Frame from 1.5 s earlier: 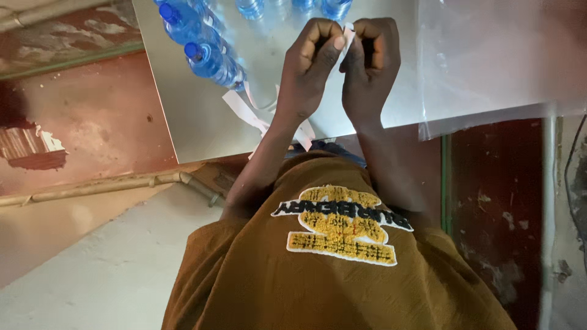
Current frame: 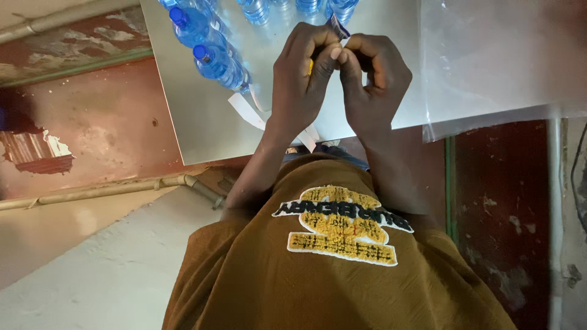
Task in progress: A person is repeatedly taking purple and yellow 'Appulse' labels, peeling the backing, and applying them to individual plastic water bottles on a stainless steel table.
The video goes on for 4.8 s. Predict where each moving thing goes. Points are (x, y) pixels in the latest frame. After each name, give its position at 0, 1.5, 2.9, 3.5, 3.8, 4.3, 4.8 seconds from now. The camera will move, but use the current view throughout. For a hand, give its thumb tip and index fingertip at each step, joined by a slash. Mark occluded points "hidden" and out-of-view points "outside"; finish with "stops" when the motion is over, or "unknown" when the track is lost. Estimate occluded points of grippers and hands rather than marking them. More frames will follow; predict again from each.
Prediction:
purple and yellow Appulse label: (336, 33) (337, 56) (365, 46) (364, 67) (360, 64) (279, 23) (298, 3)
white backing paper strip: hidden hidden hidden hidden hidden (357, 31) (329, 109)
left hand: (337, 53)/(334, 54) (336, 50)/(330, 27) (288, 82)/(282, 90) (353, 68)/(362, 66) (357, 60)/(356, 68) (236, 23)/(244, 23) (283, 47)/(284, 48)
right hand: (348, 54)/(346, 52) (358, 55)/(370, 33) (418, 39)/(411, 50) (368, 65)/(363, 69) (373, 69)/(365, 53) (396, 33)/(385, 41) (343, 86)/(349, 68)

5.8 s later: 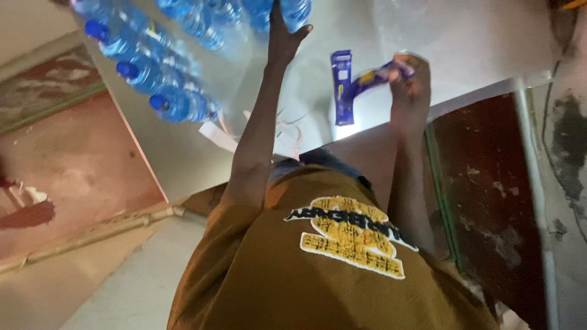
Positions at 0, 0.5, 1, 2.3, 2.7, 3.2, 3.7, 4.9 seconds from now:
purple and yellow Appulse label: (369, 79) (324, 79) (296, 66) (296, 89) (297, 90) (296, 90) (285, 95) (300, 96)
blue plastic water bottle: (293, 11) (290, 52) (294, 79) (294, 69) (294, 69) (294, 69) (287, 71) (300, 76)
left hand: (326, 10)/outside (311, 55)/(286, 56) (302, 77)/(282, 65) (283, 77)/(276, 78) (285, 80)/(283, 83) (282, 79)/(280, 85) (272, 87)/(278, 91) (280, 87)/(285, 83)
right hand: (395, 73)/(392, 74) (347, 69)/(351, 68) (314, 70)/(314, 67) (319, 68)/(320, 74) (320, 68)/(322, 74) (315, 70)/(314, 77) (304, 74)/(302, 79) (301, 49)/(288, 54)

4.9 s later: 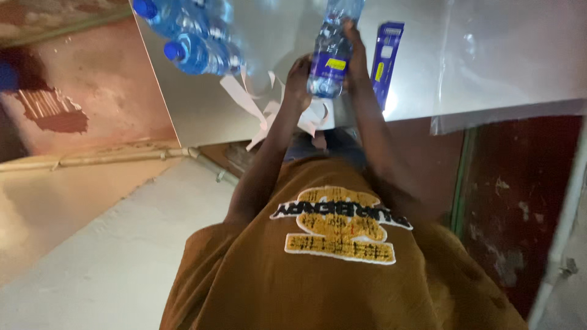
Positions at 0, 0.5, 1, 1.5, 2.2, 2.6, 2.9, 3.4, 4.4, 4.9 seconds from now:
purple and yellow Appulse label: (330, 67) (355, 73) (334, 81) (297, 96) (201, 112) (215, 91) (209, 88) stops
blue plastic water bottle: (335, 44) (375, 34) (309, 33) (239, 58) (154, 112) (185, 87) (178, 86) stops
purple and yellow Appulse label: (385, 66) (385, 66) (385, 66) (385, 66) (385, 66) (385, 66) (380, 68) (399, 67) (335, 35) (321, 61)
left hand: (310, 51)/(319, 47) (361, 87)/(343, 38) (334, 61)/(307, 15) (249, 85)/(258, 32) (183, 97)/(147, 94) (213, 71)/(181, 64) (220, 91)/(180, 85) (277, 88)/(260, 67) (337, 50)/(347, 17) (310, 35)/(319, 31)
right hand: (341, 13)/(326, 15) (408, 31)/(353, 4) (372, 74)/(350, 5) (318, 84)/(294, 51) (305, 63)/(304, 53) (303, 72)/(322, 80) (386, 50)/(392, 58) (416, 50)/(405, 42) (343, 55)/(347, 52) (353, 43)/(357, 50)

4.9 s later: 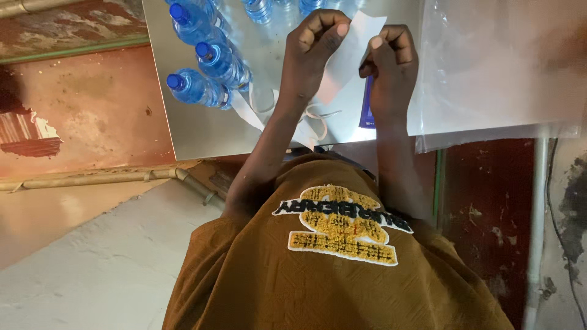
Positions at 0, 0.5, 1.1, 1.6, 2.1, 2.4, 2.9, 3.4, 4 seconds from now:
purple and yellow Appulse label: (349, 55) (369, 43) (328, 16) (271, 25) (335, 48) (319, 69) (326, 64) (515, 26) (340, 47)
white backing paper strip: hidden hidden (348, 40) (314, 109) (316, 94) (316, 94) (316, 94) (316, 94) hidden
white backing paper strip: hidden hidden hidden hidden hidden hidden (312, 61) (286, 106) hidden
left hand: (343, 31)/(348, 32) (360, 41)/(361, 51) (307, 21)/(308, 31) (246, 1)/(252, 13) (340, 55)/(335, 42) (321, 37)/(323, 43) (308, 38)/(303, 29) (283, 99)/(282, 83) (324, 32)/(334, 27)
right hand: (375, 42)/(376, 51) (379, 41)/(375, 42) (356, 49)/(365, 39) (321, 107)/(326, 90) (344, 49)/(341, 54) (334, 60)/(330, 62) (345, 56)/(342, 51) (502, 32)/(496, 30) (375, 80)/(367, 73)

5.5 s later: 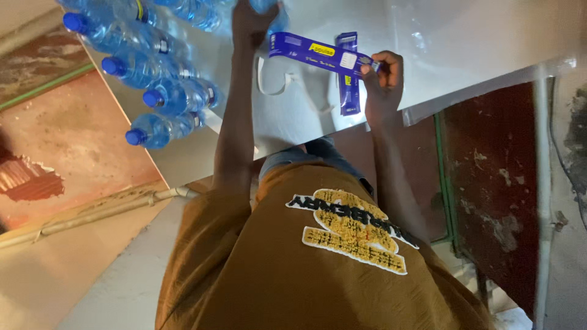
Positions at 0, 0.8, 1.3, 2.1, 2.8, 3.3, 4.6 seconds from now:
purple and yellow Appulse label: (319, 54) (280, 70) (283, 68) (283, 70) (284, 73) (283, 72) (279, 81)
blue plastic water bottle: (269, 18) (286, 50) stops
left hand: (297, 5)/outside (259, 52)/(258, 60) (260, 58)/(263, 56) (259, 62)/(259, 61) (261, 63)/(264, 66) (260, 63)/(263, 64) (255, 69)/(262, 76)
right hand: (365, 69)/(373, 60) (307, 59)/(313, 56) (313, 53)/(315, 52) (314, 54)/(317, 54) (316, 55)/(316, 57) (315, 55)/(314, 56) (303, 64)/(299, 63)

